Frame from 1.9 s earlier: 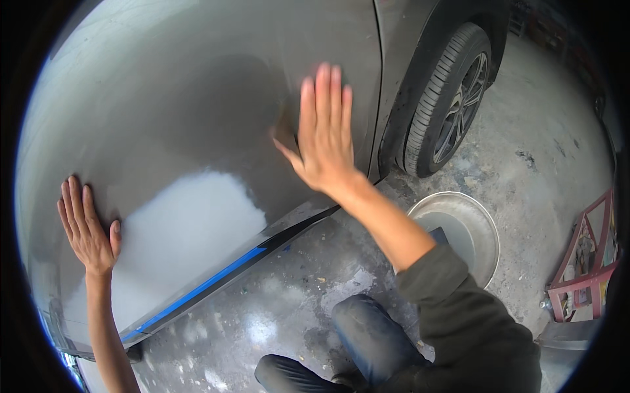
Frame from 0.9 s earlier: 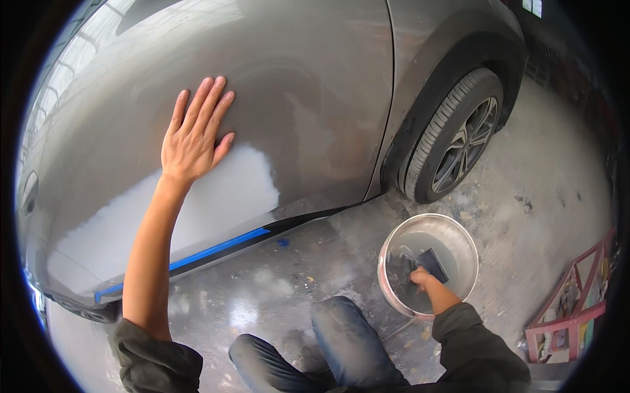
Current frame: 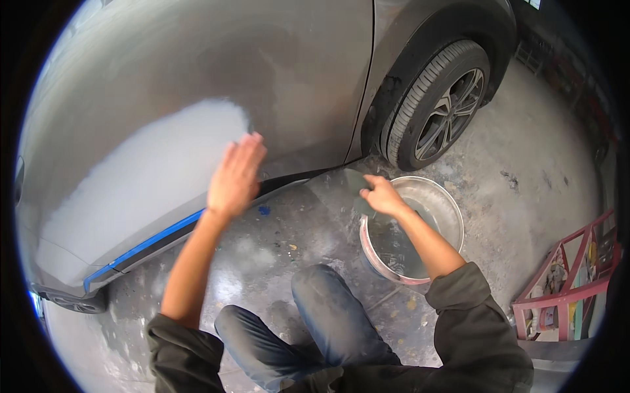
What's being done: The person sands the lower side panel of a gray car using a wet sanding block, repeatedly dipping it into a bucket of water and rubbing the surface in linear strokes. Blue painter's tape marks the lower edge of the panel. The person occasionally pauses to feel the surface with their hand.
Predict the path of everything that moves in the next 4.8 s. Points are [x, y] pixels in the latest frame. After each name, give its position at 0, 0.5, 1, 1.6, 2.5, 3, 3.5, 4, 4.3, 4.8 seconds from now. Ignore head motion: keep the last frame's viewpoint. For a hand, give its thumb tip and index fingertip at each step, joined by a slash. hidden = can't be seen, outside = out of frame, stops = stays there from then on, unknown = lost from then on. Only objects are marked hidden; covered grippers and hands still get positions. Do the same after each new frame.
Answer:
gray-green sandpaper sheet: [345, 192] [315, 184] [307, 200] [307, 221] [325, 130] [312, 91] [335, 65] [271, 76] [194, 113] [200, 65]
left hand: [252, 173]/[256, 138] [297, 187]/[293, 184] [268, 188]/[262, 172] [179, 119]/[201, 84] [123, 132]/[135, 94] [128, 164]/[138, 133] [127, 163]/[137, 132] [129, 161]/[137, 129] [132, 159]/[141, 128] unknown
right hand: [363, 189]/[360, 177] [331, 197]/[334, 187] [312, 204]/[305, 204] [310, 233]/[313, 233] [301, 132]/[340, 119] [277, 98]/[338, 82] [285, 73]/[339, 56] [234, 97]/[282, 55] [191, 126]/[205, 87] [174, 87]/[230, 42]

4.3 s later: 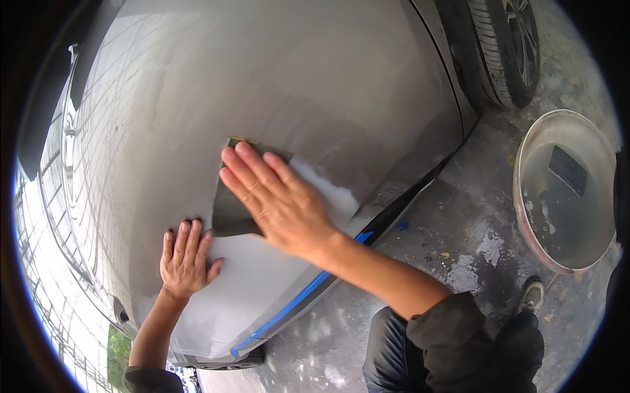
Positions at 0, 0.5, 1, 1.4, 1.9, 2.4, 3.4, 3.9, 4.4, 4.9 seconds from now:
gray-green sandpaper sheet: [241, 192] [203, 141] [200, 74] [237, 28] outside [330, 76] [369, 54] [389, 50] [434, 124] [451, 113]
right hand: [250, 206]/[230, 158] [201, 179]/[209, 95] [196, 133]/[200, 42] [223, 84]/[258, 4] [217, 48]/outside [310, 108]/[352, 46] [368, 102]/[385, 33] [385, 87]/[400, 15] [432, 155]/[446, 97] [453, 148]/[448, 80]

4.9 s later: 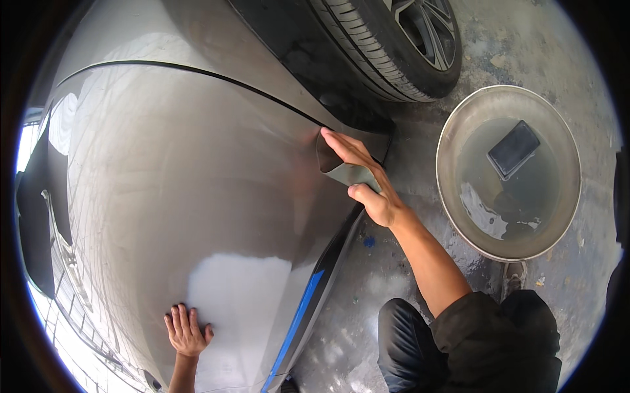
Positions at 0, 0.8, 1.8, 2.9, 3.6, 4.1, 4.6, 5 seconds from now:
gray-green sandpaper sheet: [340, 162] [273, 146] [350, 195] [285, 172] [290, 167] [306, 180] [325, 176] [326, 179]
right hand: [351, 193]/[328, 131] [282, 183]/[268, 110] [343, 205]/[364, 164] [278, 199]/[279, 130] [292, 192]/[291, 129] [292, 206]/[308, 147] [321, 197]/[330, 143] [316, 206]/[330, 150]

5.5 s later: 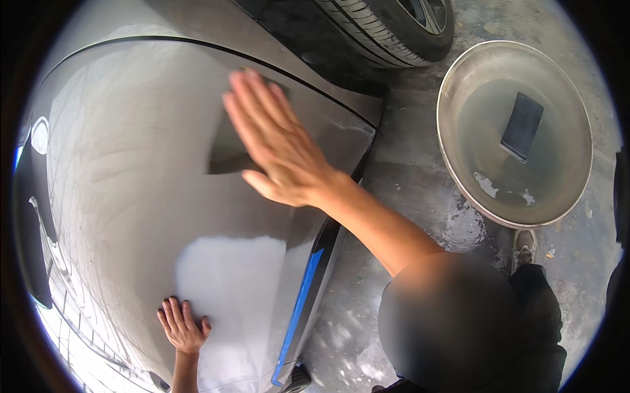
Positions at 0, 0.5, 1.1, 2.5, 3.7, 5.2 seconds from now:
gray-green sandpaper sheet: [238, 136] [274, 167] [293, 144] [307, 185] [260, 208] [132, 210]
left hand: [202, 317]/[180, 299] [202, 318]/[179, 300] [198, 318]/[176, 300] [197, 317]/[175, 299] [206, 315]/[185, 297] [212, 314]/[199, 293]
right hand: [240, 172]/[234, 91] [259, 186]/[292, 127] [274, 168]/[316, 116] [294, 181]/[338, 159] [257, 220]/[268, 153] [162, 244]/[113, 195]

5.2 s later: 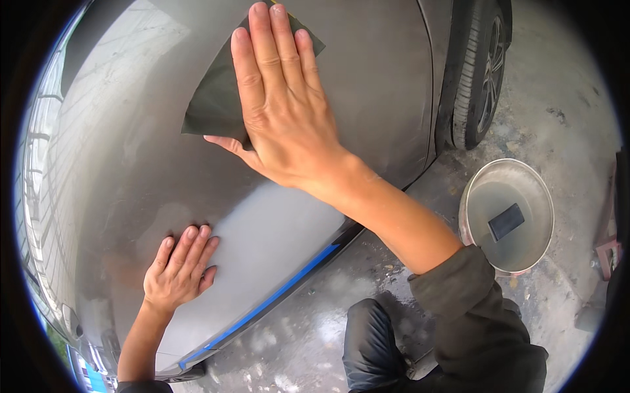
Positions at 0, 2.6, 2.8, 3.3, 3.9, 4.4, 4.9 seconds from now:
gray-green sandpaper sheet: [236, 88] [484, 209] [483, 211] [420, 66] [392, 223] [371, 258] [381, 259]
right hand: [223, 152]/[241, 52] [474, 217]/[475, 212] [488, 204]/[481, 206] [435, 57]/[417, 61] [389, 222]/[384, 212] [381, 253]/[379, 247] [390, 244]/[390, 242]

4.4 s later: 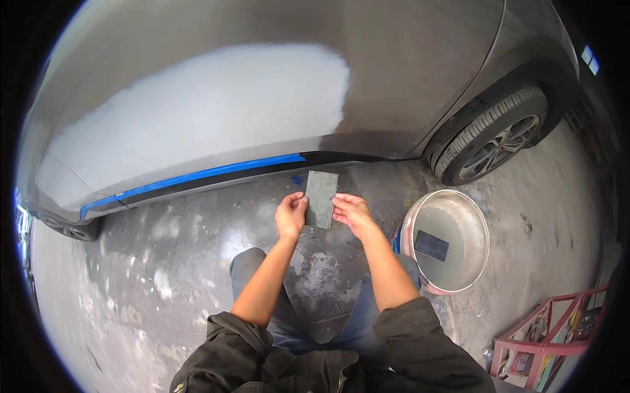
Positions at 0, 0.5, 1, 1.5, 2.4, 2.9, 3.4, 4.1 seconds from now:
gray-green sandpaper sheet: [320, 199] [326, 206] [322, 209] [315, 208] [289, 185] [332, 178] [335, 145] [343, 63]
left hand: [306, 198]/[304, 195] [306, 204]/[310, 204] [308, 206]/[310, 207] [302, 205]/[309, 206] [275, 186]/[282, 189] [298, 181]/[296, 179] [214, 2]/outside [176, 20]/outside
right hand: [332, 199]/[331, 196] [342, 199]/[342, 198] [321, 204]/[326, 205] [322, 201]/[329, 194] [309, 200]/[303, 199] [336, 179]/[327, 179] [361, 150]/[358, 129] [370, 54]/[334, 30]

